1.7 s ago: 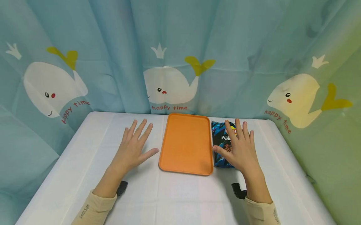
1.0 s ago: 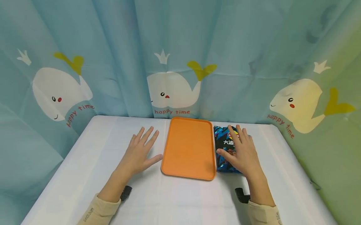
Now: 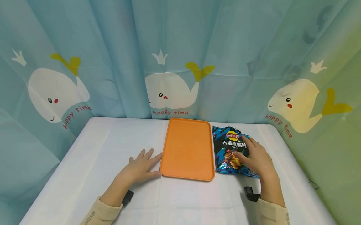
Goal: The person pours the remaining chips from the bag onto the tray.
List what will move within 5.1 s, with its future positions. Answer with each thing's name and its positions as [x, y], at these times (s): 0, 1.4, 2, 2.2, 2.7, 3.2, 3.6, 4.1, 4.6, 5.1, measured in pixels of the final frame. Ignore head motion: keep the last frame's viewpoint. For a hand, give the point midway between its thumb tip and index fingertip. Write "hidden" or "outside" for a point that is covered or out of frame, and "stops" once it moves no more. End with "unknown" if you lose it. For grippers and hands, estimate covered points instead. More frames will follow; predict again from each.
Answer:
blue Lay's chip bag: [234, 150] [236, 150] [232, 137] [229, 135] [217, 137] [211, 138] [207, 137] [203, 137] [202, 137] [200, 135]
right hand: [238, 144] [257, 145] [254, 132] [251, 132] [238, 131] [226, 129] [220, 126] [215, 124] [214, 123] [215, 120]

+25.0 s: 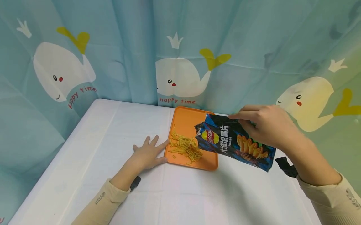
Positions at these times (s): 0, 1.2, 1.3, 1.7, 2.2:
blue Lay's chip bag: [235, 141] [233, 139] [233, 139] [239, 142] [245, 143]
right hand: [235, 121] [250, 120] [254, 122] [266, 134] [270, 144]

